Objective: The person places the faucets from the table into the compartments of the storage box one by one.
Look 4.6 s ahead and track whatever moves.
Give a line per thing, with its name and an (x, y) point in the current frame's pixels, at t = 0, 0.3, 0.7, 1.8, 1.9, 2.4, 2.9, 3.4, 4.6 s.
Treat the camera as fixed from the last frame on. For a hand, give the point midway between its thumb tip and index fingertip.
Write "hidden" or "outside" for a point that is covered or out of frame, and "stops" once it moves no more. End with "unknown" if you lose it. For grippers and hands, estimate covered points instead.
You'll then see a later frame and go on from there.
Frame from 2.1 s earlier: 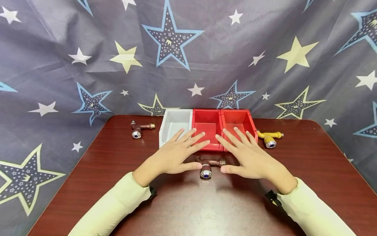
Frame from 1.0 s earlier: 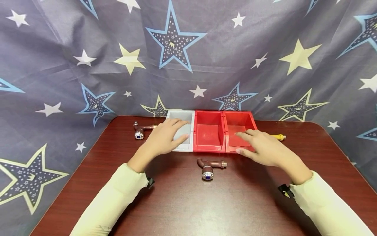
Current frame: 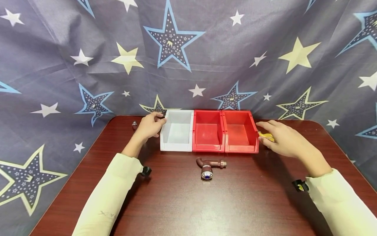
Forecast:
right hand: (251, 131) (258, 132) (261, 136) (261, 141) (261, 141) (262, 142) (264, 143) (266, 142) (268, 141)

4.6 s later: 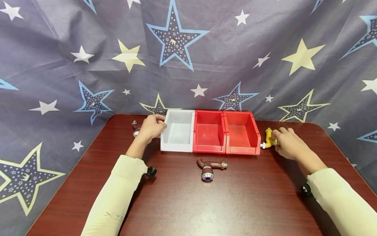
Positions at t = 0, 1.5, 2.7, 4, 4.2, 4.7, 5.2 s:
yellow faucet: (269, 140) (272, 139) (277, 113) (244, 124) (240, 125) (237, 128) (236, 132)
right hand: (270, 143) (270, 143) (275, 117) (241, 126) (238, 127) (234, 131) (231, 133)

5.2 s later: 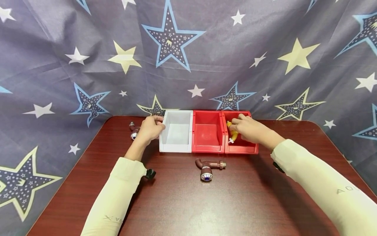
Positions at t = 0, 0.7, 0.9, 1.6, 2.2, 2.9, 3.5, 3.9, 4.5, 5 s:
right hand: (229, 132) (227, 133) (227, 132) (228, 133) (234, 130) (240, 127) (228, 138) (218, 149) (203, 166) (196, 175)

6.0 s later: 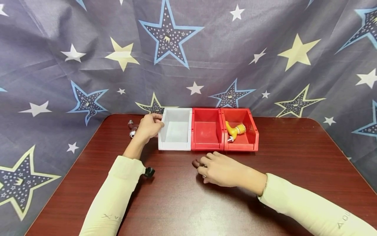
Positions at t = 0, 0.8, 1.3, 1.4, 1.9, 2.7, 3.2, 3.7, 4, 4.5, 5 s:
brown faucet: (200, 166) (200, 167) (200, 168) (200, 168) (200, 169) (201, 169) (203, 169) (205, 169) (205, 162) (206, 145) (204, 131)
right hand: (197, 176) (197, 172) (199, 171) (200, 172) (202, 172) (202, 170) (204, 171) (205, 170) (206, 163) (206, 148) (204, 135)

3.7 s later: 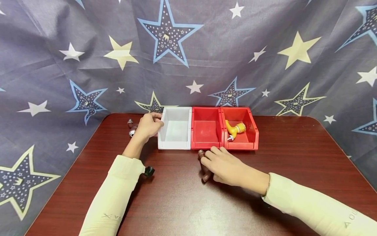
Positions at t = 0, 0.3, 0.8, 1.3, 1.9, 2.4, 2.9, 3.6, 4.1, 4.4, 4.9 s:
brown faucet: (204, 168) (204, 161) (205, 144) (204, 130) (202, 123) (200, 127) (199, 131) stops
right hand: (205, 169) (205, 162) (206, 147) (203, 135) (200, 127) (196, 128) (195, 129) stops

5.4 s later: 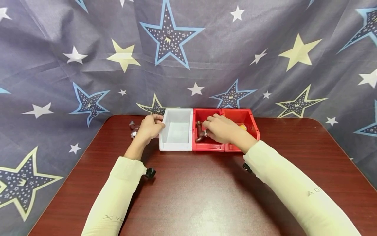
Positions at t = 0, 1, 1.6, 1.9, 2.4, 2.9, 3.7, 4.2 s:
right hand: (202, 132) (212, 126) (229, 117) (239, 115) (251, 115) (251, 120) (248, 124) (249, 124)

